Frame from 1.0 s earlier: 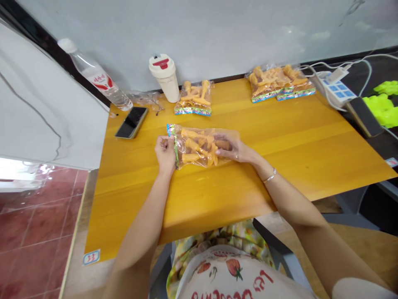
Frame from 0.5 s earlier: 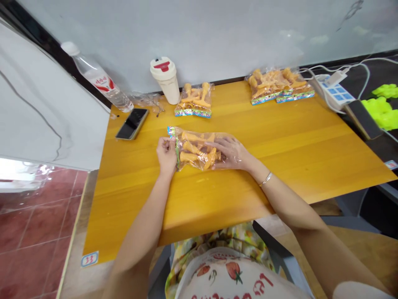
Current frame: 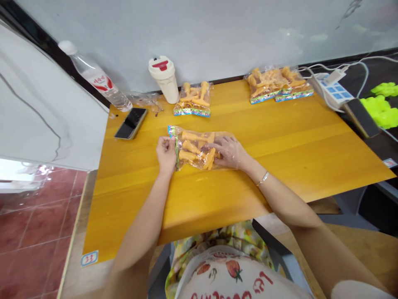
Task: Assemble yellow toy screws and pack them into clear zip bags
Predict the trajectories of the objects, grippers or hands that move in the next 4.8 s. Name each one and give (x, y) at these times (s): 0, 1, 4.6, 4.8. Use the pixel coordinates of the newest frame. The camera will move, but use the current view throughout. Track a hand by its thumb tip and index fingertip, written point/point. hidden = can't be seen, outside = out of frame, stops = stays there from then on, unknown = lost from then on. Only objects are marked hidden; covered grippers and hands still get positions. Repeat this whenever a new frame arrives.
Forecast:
clear zip bag with colorful header: (202, 149) (202, 152) (214, 107) (214, 107)
left hand: (174, 136)/(172, 143) (174, 134)/(170, 141) (198, 169)/(195, 162) (198, 172)/(193, 161)
right hand: (214, 157)/(206, 146) (210, 170)/(201, 157) (228, 207)/(207, 200) (207, 189)/(203, 174)

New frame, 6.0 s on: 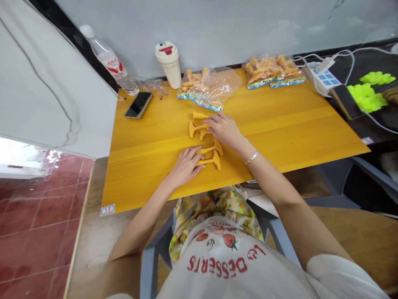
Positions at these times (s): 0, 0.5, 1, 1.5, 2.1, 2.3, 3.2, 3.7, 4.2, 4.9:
yellow T-handle screw: (198, 127) (210, 128) (199, 115) (205, 135) (204, 129) (205, 128) (205, 128) (203, 128) (203, 126) (204, 124)
yellow T-handle screw: (208, 132) (210, 133) (195, 127) (205, 142) (206, 137) (207, 140) (207, 140) (205, 139) (204, 141) (207, 133)
left hand: (204, 165)/(204, 162) (197, 164)/(197, 149) (194, 145)/(185, 125) (196, 143)/(202, 134) (201, 134)/(203, 133) (204, 133)/(206, 131) (194, 121)/(188, 111) (186, 125)/(185, 115) (184, 119)/(184, 111) (185, 121)/(187, 112)
right hand: (208, 129)/(204, 124) (214, 129)/(214, 127) (193, 125)/(193, 123) (222, 121)/(215, 118) (207, 117)/(201, 116) (211, 115)/(205, 113) (209, 126)/(206, 118) (200, 149)/(196, 129) (203, 142)/(194, 136) (208, 134)/(199, 127)

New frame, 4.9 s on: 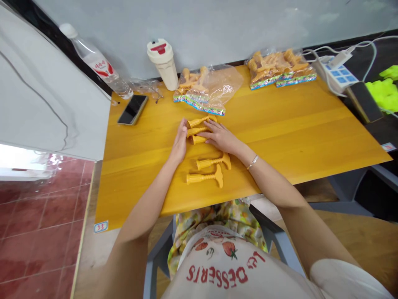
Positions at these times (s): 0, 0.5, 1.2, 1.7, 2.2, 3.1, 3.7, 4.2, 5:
clear zip bag with colorful header: (216, 90) (216, 90) (216, 90) (216, 90) (216, 90) (217, 89) (207, 79) (231, 71) (243, 92)
yellow T-handle screw: (218, 160) (218, 160) (218, 160) (216, 158) (219, 148) stops
yellow T-handle screw: (206, 177) (206, 177) (206, 177) (206, 177) (206, 175) (212, 162) stops
yellow screw cap: (203, 164) (203, 164) (203, 164) (201, 160) (204, 147) stops
left hand: (181, 127)/(184, 117) (193, 132)/(183, 118) (191, 133)/(183, 118) (185, 129)/(183, 119) (182, 128)/(183, 119) (182, 128)/(182, 120) (183, 127)/(184, 120) (183, 127)/(184, 120) (188, 128)/(178, 116)
right hand: (207, 140)/(197, 134) (211, 141)/(206, 138) (209, 139)/(206, 135) (206, 162)/(202, 156) (203, 176)/(200, 170) (227, 97)/(222, 97) (216, 83)/(212, 85) (227, 84)/(223, 78) (228, 113)/(228, 107)

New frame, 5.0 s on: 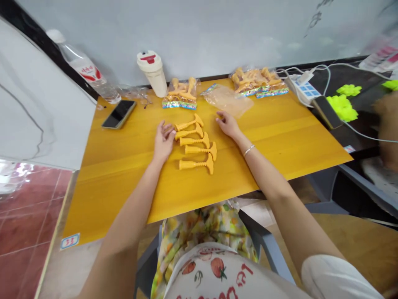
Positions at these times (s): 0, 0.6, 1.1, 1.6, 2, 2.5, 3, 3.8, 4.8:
clear zip bag with colorful header: (228, 100) (232, 91) (224, 83) (220, 87) stops
yellow T-handle screw: (192, 123) (192, 123) (192, 123) (191, 123) (191, 116) (193, 127) (208, 116) (210, 118) (213, 119)
yellow screw cap: (181, 127) (181, 127) (181, 127) (181, 127) (176, 120) (178, 126) (159, 124) (168, 127) (167, 128)
left hand: (176, 131)/(167, 120) (172, 127)/(166, 119) (174, 127)/(168, 119) (181, 126)/(177, 121) (181, 123)/(179, 116) (172, 118)/(177, 122) (152, 113)/(156, 125) (170, 131)/(170, 123) (167, 134)/(164, 116)
right hand: (215, 119)/(216, 114) (239, 100)/(235, 98) (247, 80)/(250, 74) (203, 129)/(200, 124) (205, 118)/(203, 113) (198, 132)/(196, 126) (213, 124)/(208, 126) (217, 123)/(212, 123) (196, 144)/(198, 142)

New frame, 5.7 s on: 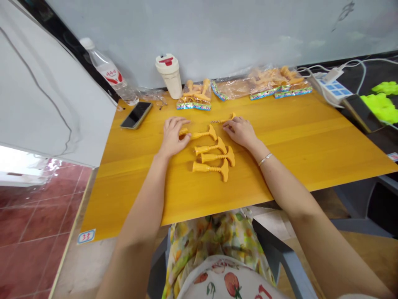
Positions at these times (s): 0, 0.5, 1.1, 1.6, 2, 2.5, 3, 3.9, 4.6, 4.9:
yellow T-handle screw: (205, 134) (209, 129) (217, 122) (226, 126) (226, 127) (225, 129) (226, 132) (225, 127) stops
yellow T-handle screw: (213, 147) (213, 147) (213, 147) (213, 147) (213, 147) (213, 147) (213, 147) (213, 147) (209, 138) (209, 138)
yellow screw cap: (194, 135) (195, 129) (173, 123) (171, 126) (173, 128) stops
yellow screw cap: (200, 150) (200, 150) (200, 150) (200, 150) (200, 150) (200, 150) (200, 150) (201, 149) (196, 141) (195, 141)
left hand: (189, 136)/(190, 124) (195, 133)/(196, 127) (161, 111)/(164, 123) (173, 124)/(167, 123) (172, 125)/(170, 124) (170, 122)/(168, 123) (194, 132)/(192, 126) (201, 150)/(201, 142) (197, 145)/(198, 138) (193, 137)/(193, 141)
right hand: (225, 128)/(224, 127) (217, 124)/(215, 123) (223, 125)/(218, 129) (229, 119)/(230, 121) (231, 125)/(233, 119) (230, 126)/(233, 120) (231, 125)/(233, 125) (226, 128)/(227, 122) (218, 126)/(216, 127) (211, 141)/(211, 139)

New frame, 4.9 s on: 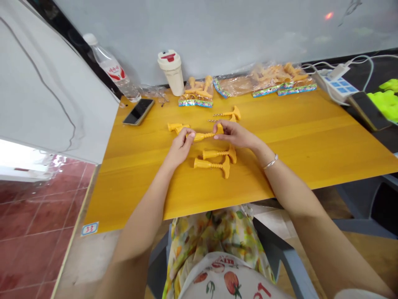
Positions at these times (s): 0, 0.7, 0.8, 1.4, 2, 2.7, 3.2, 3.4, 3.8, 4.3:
yellow T-handle screw: (211, 135) (208, 138) (209, 139) (221, 122) (222, 128) (222, 129) hidden hidden hidden (222, 129)
yellow T-handle screw: (224, 153) (224, 153) (224, 153) (224, 153) (224, 153) (223, 153) (213, 134) (212, 131) (207, 137) (217, 136)
yellow screw cap: (197, 137) (188, 145) (189, 145) (174, 130) (186, 141) (186, 137) stops
yellow screw cap: (208, 154) (208, 154) (208, 154) (208, 154) (208, 154) (208, 154) (195, 137) (193, 136) (185, 139) (187, 143)
left hand: (194, 133)/(195, 137) (192, 135)/(190, 149) (192, 134)/(190, 149) (181, 127)/(179, 132) (188, 144)/(189, 140) (214, 157)/(215, 149) (200, 140)/(200, 134) (200, 137)/(196, 133) (178, 125)/(175, 137) (190, 148)/(183, 144)
right hand: (212, 137)/(212, 135) (214, 140)/(216, 145) (216, 139)/(217, 144) (229, 128)/(223, 132) (234, 133)/(225, 135) (229, 128)/(223, 130) (221, 119)/(219, 130) (217, 131)/(215, 129) (219, 139)/(215, 145) (227, 143)/(222, 143)

